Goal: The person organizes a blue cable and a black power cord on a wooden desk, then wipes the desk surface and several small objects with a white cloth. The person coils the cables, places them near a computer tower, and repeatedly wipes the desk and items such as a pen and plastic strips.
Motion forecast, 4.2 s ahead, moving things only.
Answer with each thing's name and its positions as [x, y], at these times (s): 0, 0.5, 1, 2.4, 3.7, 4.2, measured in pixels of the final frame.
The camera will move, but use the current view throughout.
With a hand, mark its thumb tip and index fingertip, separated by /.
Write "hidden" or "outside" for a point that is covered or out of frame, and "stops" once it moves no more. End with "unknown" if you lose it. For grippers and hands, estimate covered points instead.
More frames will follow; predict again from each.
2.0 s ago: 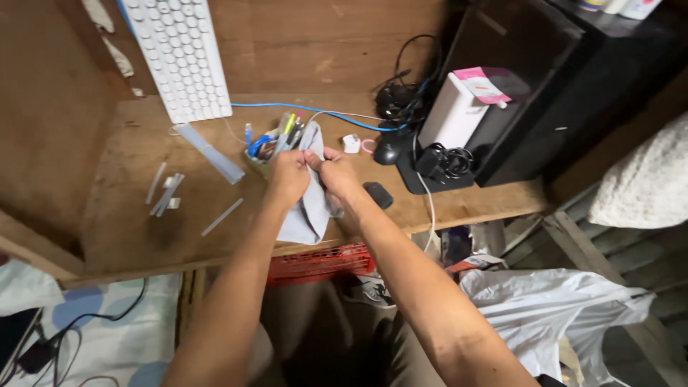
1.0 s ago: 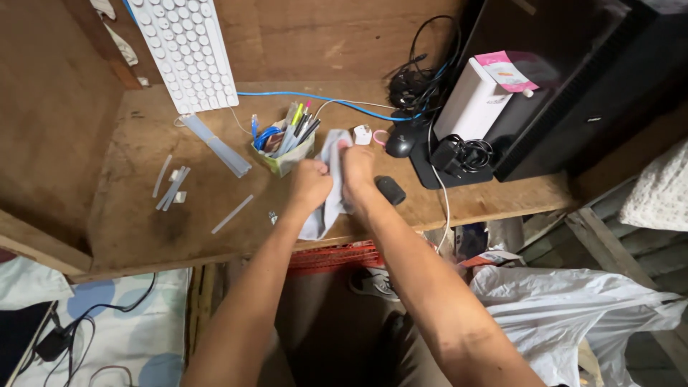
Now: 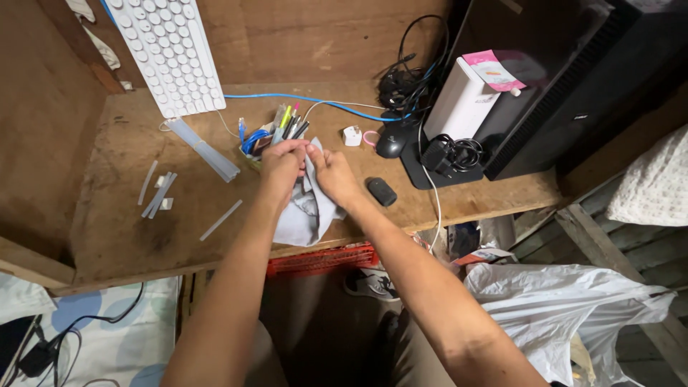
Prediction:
white cloth: [306, 210] [308, 211] [318, 188] [315, 202] [325, 192] [325, 192]
bundle of translucent glue sticks: [204, 149] [204, 149] [204, 149] [204, 149] [182, 134] [185, 137]
left hand: [303, 148]/[308, 143] [308, 161]/[308, 153] [300, 158]/[303, 153] [294, 145]/[285, 149] [226, 153]/[227, 144] [228, 161]/[221, 158]
right hand: [307, 145]/[310, 170] [312, 156]/[310, 167] [326, 149]/[329, 148] [332, 147]/[331, 155] [242, 157]/[245, 154] [249, 183]/[249, 177]

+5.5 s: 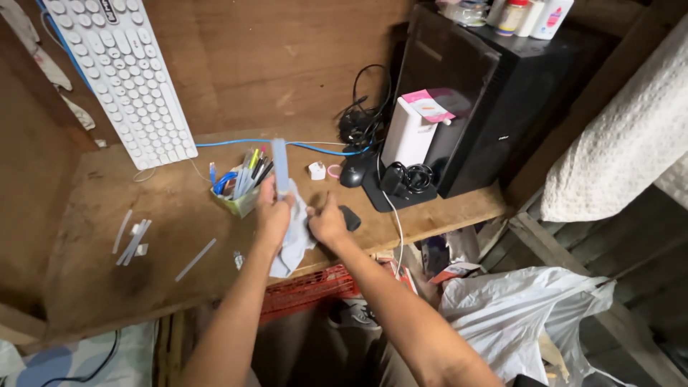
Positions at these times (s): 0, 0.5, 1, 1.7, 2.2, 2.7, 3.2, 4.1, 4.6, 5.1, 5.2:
white cloth: [295, 236] [296, 242] [304, 223] [292, 228] [292, 221] [295, 220] [295, 209] [296, 224] [299, 211] [308, 187] [311, 183]
left hand: [291, 195]/[278, 174] [287, 198]/[273, 181] [285, 191]/[278, 183] [288, 212]/[287, 180] [287, 201]/[284, 186] [286, 203]/[285, 191] [287, 199]/[288, 191] [282, 208]/[280, 188] [287, 202]/[283, 188] stops
right hand: [307, 208]/[327, 191] [313, 219]/[314, 219] [306, 176]/[304, 179] [290, 173]/[299, 182] [304, 169]/[306, 183] [300, 173]/[305, 184] [299, 161]/[296, 166] [285, 179]/[286, 182] [306, 172]/[292, 167] [316, 149]/[310, 149] [321, 154]/[313, 146]

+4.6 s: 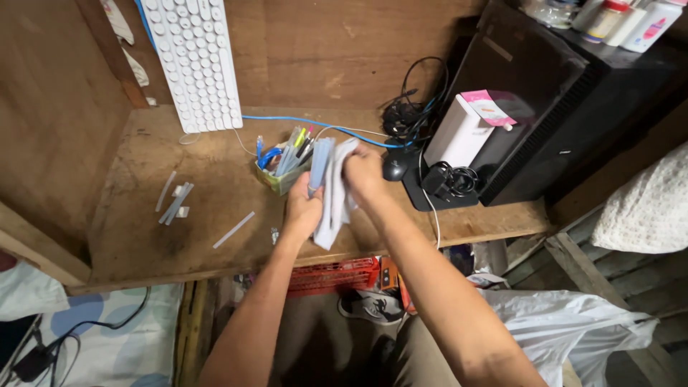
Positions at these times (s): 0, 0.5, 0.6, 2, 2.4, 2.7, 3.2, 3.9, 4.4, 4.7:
white cloth: [335, 196] [348, 173] [352, 169] [331, 201] [347, 179] [342, 214] [340, 210] [341, 216] stops
bundle of translucent glue sticks: [319, 168] [327, 168] [325, 167] [323, 157] [323, 169] [335, 154] [332, 155] [331, 169] stops
left hand: [323, 185]/[321, 171] [328, 187]/[325, 174] [328, 186]/[321, 172] [320, 192]/[323, 172] [323, 190]/[324, 173] [328, 199]/[329, 168] [328, 197]/[327, 166] [327, 196]/[323, 171] stops
right hand: [346, 157]/[333, 151] [361, 135]/[353, 134] [365, 141]/[357, 131] [328, 159]/[326, 159] [355, 146]/[347, 139] [337, 167]/[339, 170] [341, 163]/[342, 167] [349, 171]/[346, 171] [338, 175]/[337, 177] [344, 169]/[341, 173]

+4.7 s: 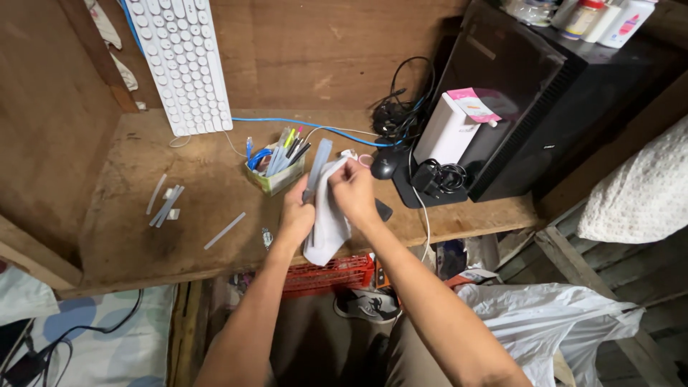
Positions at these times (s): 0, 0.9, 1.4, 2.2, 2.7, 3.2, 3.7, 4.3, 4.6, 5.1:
white cloth: [328, 218] [338, 211] [333, 206] [349, 199] [343, 203] [336, 220] [340, 199] [348, 202] [346, 201] [340, 214]
bundle of translucent glue sticks: [317, 170] [324, 175] [321, 174] [326, 161] [323, 161] [326, 166] [318, 178] [326, 182] [326, 185] [330, 173]
left hand: [315, 196]/[318, 171] [324, 198]/[317, 177] [323, 200]/[315, 182] [323, 199]/[316, 178] [323, 199]/[318, 175] [319, 204]/[323, 176] [319, 199]/[318, 182] [333, 202]/[328, 184] stops
right hand: [335, 172]/[332, 176] [346, 164]/[345, 160] [332, 169]/[334, 174] [316, 188]/[324, 190] [319, 187]/[325, 190] [324, 186]/[330, 189] [353, 163]/[351, 163] [352, 165]/[353, 153] [353, 156]/[350, 154] [347, 167]/[348, 169]

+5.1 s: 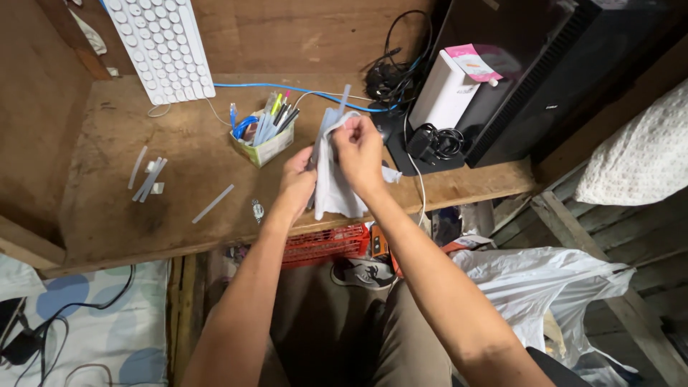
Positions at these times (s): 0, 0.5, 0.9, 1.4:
white cloth: [335, 177] [348, 191] stops
left hand: [324, 166]/[327, 145] [324, 155]/[318, 142] [331, 156]/[326, 144] [334, 154]/[328, 141]
right hand: [342, 128]/[343, 129] [340, 97]/[342, 89] [337, 94]/[341, 79] [335, 96]/[333, 90]

